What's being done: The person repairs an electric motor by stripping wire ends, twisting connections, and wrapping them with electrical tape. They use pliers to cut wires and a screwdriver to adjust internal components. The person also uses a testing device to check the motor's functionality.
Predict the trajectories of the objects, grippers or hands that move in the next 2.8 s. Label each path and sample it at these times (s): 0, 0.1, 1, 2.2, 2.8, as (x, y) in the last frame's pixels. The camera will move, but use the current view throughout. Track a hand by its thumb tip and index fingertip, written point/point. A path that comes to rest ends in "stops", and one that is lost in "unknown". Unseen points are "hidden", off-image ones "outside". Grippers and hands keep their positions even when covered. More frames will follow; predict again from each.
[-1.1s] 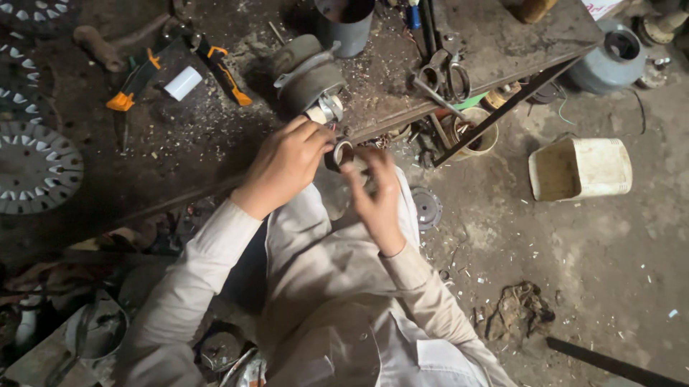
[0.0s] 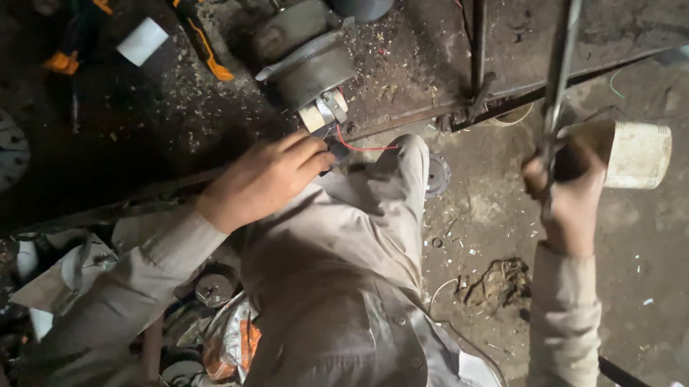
large metal scissors: (556, 99) (523, 169) (397, 217) (555, 141) (543, 18)
black electrical tape roll: (336, 153) (329, 159) (318, 181) hidden hidden
left hand: (311, 176)/(327, 157) (312, 174)/(330, 155) (314, 151)/(337, 141) (320, 159)/(322, 156) (281, 154)/(279, 149)
right hand: (518, 163)/(533, 154) (491, 202)/(517, 184) (429, 250)/(438, 234) (535, 146)/(543, 160) (517, 26)/(540, 23)

